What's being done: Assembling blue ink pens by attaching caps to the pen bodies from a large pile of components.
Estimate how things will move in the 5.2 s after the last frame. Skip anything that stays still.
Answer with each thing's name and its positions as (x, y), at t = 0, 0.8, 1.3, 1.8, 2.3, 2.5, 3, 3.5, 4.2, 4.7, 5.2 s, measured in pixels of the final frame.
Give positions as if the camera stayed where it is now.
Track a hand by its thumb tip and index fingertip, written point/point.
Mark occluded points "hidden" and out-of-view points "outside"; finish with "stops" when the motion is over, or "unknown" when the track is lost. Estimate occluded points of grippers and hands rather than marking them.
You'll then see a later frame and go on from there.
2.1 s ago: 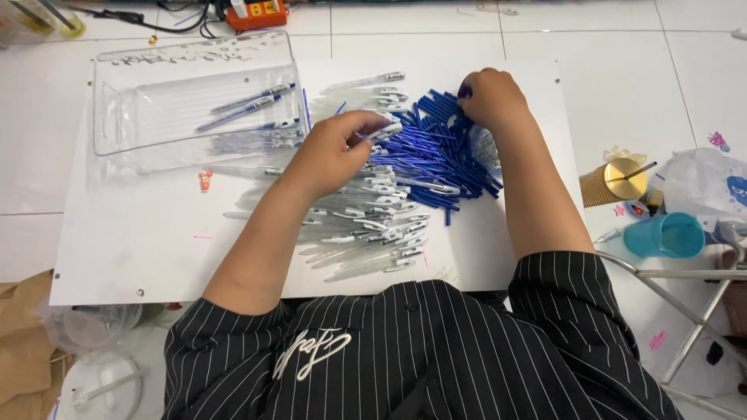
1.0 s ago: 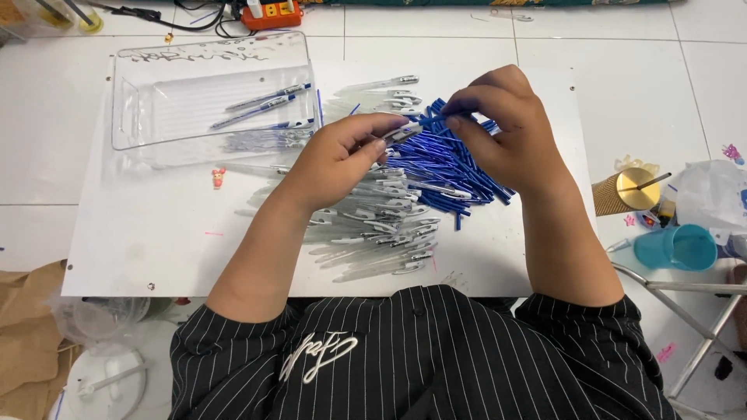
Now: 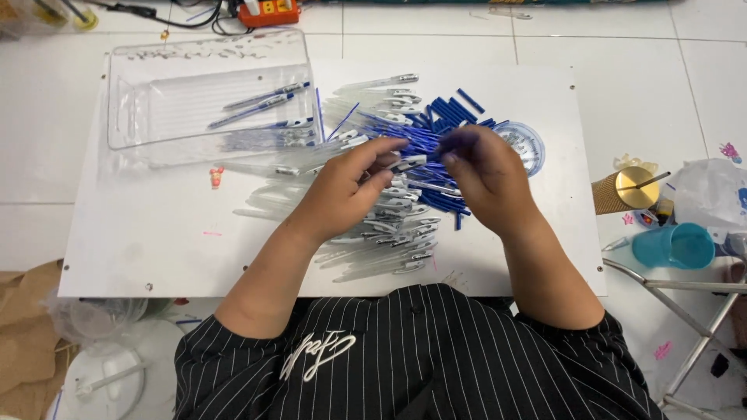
clear pen with white clip: (397, 167) (254, 99) hidden hidden hidden hidden hidden hidden hidden hidden hidden
clear pen with white clip: hidden hidden hidden hidden hidden hidden hidden (377, 163) (367, 127) (368, 131) (373, 135)
left hand: (389, 172)/(403, 136) (234, 104)/(244, 94) (273, 141)/(263, 130) (281, 117)/(267, 105) (346, 162)/(349, 152) (345, 161)/(349, 154) (348, 155)/(352, 150) (365, 168)/(373, 157) (355, 136)/(367, 121) (353, 136)/(365, 123) (355, 141)/(367, 130)
right hand: (447, 155)/(438, 136) (497, 119)/(491, 114) (490, 130)/(489, 122) (505, 122)/(505, 113) (502, 149)/(506, 135) (503, 149)/(506, 135) (505, 134)/(509, 122) (528, 167)/(541, 146) (508, 195)/(534, 164) (504, 190)/(524, 168) (508, 182)/(512, 171)

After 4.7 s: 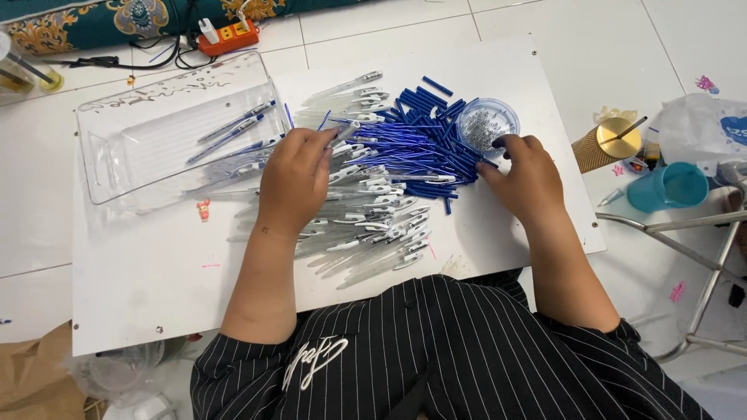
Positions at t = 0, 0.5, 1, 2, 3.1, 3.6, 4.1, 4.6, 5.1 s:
clear pen with white clip: (338, 138) (344, 140) (344, 142) (346, 146) (353, 150) (360, 151) (363, 152) stops
left hand: (325, 146)/(334, 130) (328, 150)/(337, 138) (329, 149)/(339, 136) (331, 156)/(340, 141) (339, 161)/(348, 145) (348, 160)/(362, 139) (350, 161)/(365, 144) (353, 164)/(369, 152) (352, 163)/(369, 149)
right hand: (485, 168)/(500, 143) (489, 159)/(490, 148) (497, 150)/(493, 134) (488, 170)/(485, 153) (489, 177)/(493, 163) (415, 149)/(402, 141) (401, 142)/(395, 135) (399, 145)/(394, 140) (396, 150)/(387, 131)

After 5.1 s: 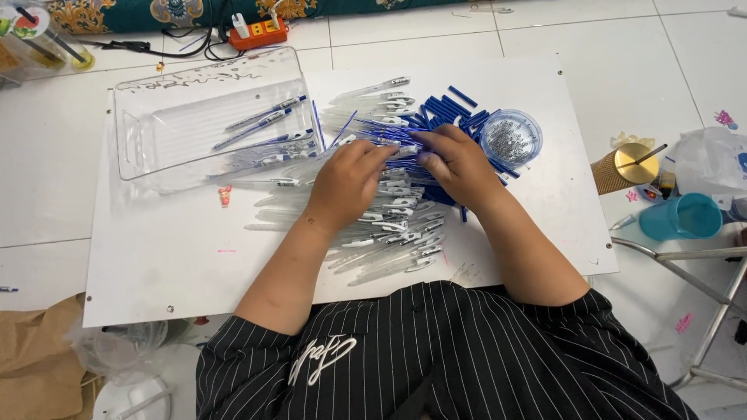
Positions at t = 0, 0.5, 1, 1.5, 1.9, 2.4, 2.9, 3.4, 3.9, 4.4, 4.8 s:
clear pen with white clip: (394, 153) (392, 149) (389, 145) (394, 151) (392, 150) (395, 160) (410, 179) (376, 134) (391, 147) stops
thin blue ink refill: hidden (414, 160) (431, 143) (416, 144) (416, 145) hidden hidden hidden hidden hidden hidden
left hand: (377, 161)/(395, 149) (375, 159)/(392, 146) (371, 155)/(388, 140) (375, 157)/(393, 146) (373, 157)/(392, 145) (372, 167)/(396, 162) (400, 180)/(414, 176) (363, 149)/(373, 127) (366, 159)/(388, 140) (373, 154)/(387, 140) (371, 152)/(384, 136)
right hand: (421, 152)/(413, 133) (419, 166)/(415, 157) (447, 134)/(438, 130) (429, 151)/(420, 141) (429, 152)/(421, 142) (426, 168)/(411, 149) (421, 175)/(408, 149) (471, 118)/(469, 114) (453, 122)/(446, 111) (457, 123)/(455, 116) (459, 119)/(456, 117)

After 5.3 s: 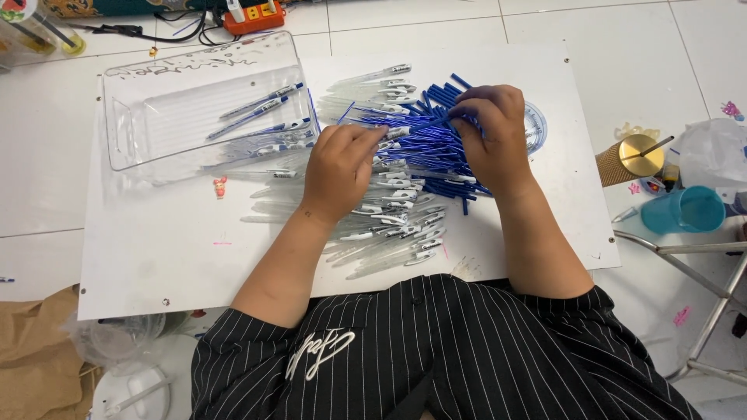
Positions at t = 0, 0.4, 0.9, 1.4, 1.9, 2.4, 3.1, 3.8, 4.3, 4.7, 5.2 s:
clear pen with white clip: (388, 135) (386, 137) (394, 148) (398, 152) (395, 149) (397, 151) (401, 153) (393, 147) (397, 151) (394, 144) (268, 95)
short blue pen cap: (451, 118) (435, 126) (421, 143) (424, 147) (421, 146) (423, 147) (426, 149) (420, 143) (423, 147) (423, 141) (280, 77)
left hand: (372, 144)/(384, 130) (370, 146)/(382, 133) (378, 153)/(389, 144) (384, 158)/(393, 146) (380, 156)/(388, 138) (384, 157)/(390, 144) (388, 160)/(393, 149) (382, 154)/(388, 141) (387, 158)/(393, 145) (380, 151)/(387, 138) (262, 108)/(261, 101)
right hand: (456, 111)/(452, 113) (441, 125)/(436, 125) (425, 138)/(424, 143) (428, 136)/(430, 159) (426, 133)/(420, 144) (428, 138)/(427, 145) (432, 131)/(438, 161) (427, 138)/(422, 137) (432, 139)/(422, 153) (431, 136)/(426, 144) (478, 98)/(476, 105)

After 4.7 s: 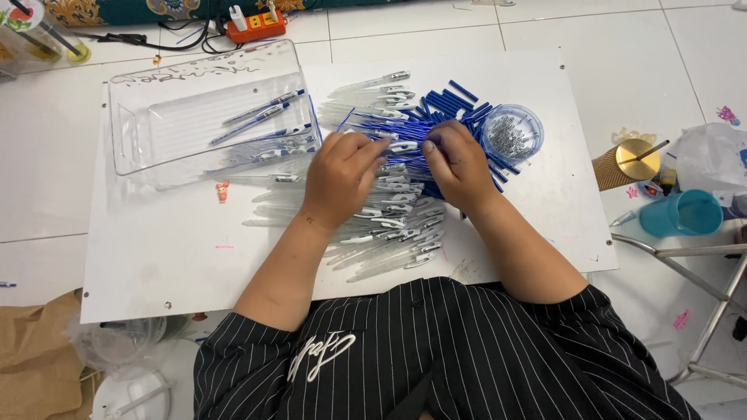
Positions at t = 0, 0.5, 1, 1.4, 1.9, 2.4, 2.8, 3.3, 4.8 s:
clear pen with white clip: (393, 148) (270, 101) (263, 111) stops
short blue pen cap: (421, 146) (282, 83) hidden hidden hidden hidden hidden hidden hidden
left hand: (380, 155)/(387, 142) (264, 113)/(264, 107) (275, 113)/(277, 128) (277, 112)/(277, 123) (310, 117)/(308, 115) (366, 166)/(363, 156) (366, 167)/(364, 163) (382, 181)/(379, 174) (358, 162)/(355, 163)
right hand: (430, 140)/(425, 149) (475, 104)/(473, 110) (453, 132)/(460, 126) (452, 138)/(452, 130) (450, 136)/(449, 129) (452, 137)/(452, 129) (450, 136)/(449, 128) (452, 125)/(451, 120) (494, 102)/(485, 110)

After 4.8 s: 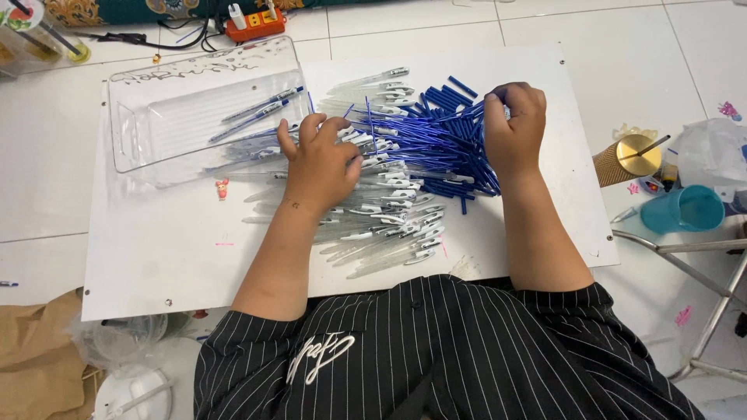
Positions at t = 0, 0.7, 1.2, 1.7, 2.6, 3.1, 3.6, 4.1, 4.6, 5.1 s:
clear pen with white clip: hidden hidden hidden (364, 143) (386, 149) (396, 151) (394, 156) (388, 153) (380, 146) (377, 144)
left hand: (357, 159)/(354, 160) (356, 172)/(354, 167) (357, 168)/(357, 162) (363, 160)/(362, 155) (376, 162)/(408, 141) (383, 162)/(405, 145) (390, 163)/(398, 146) (379, 161)/(387, 145) (362, 149)/(389, 127) (360, 149)/(385, 129)
right hand: (493, 98)/(484, 106) (465, 126)/(459, 128) (498, 115)/(504, 112) (505, 127)/(508, 119) (426, 146)/(412, 143) (420, 149)/(409, 144) (414, 153)/(407, 144) (406, 166)/(396, 142) (424, 151)/(422, 135) (425, 151)/(421, 141)

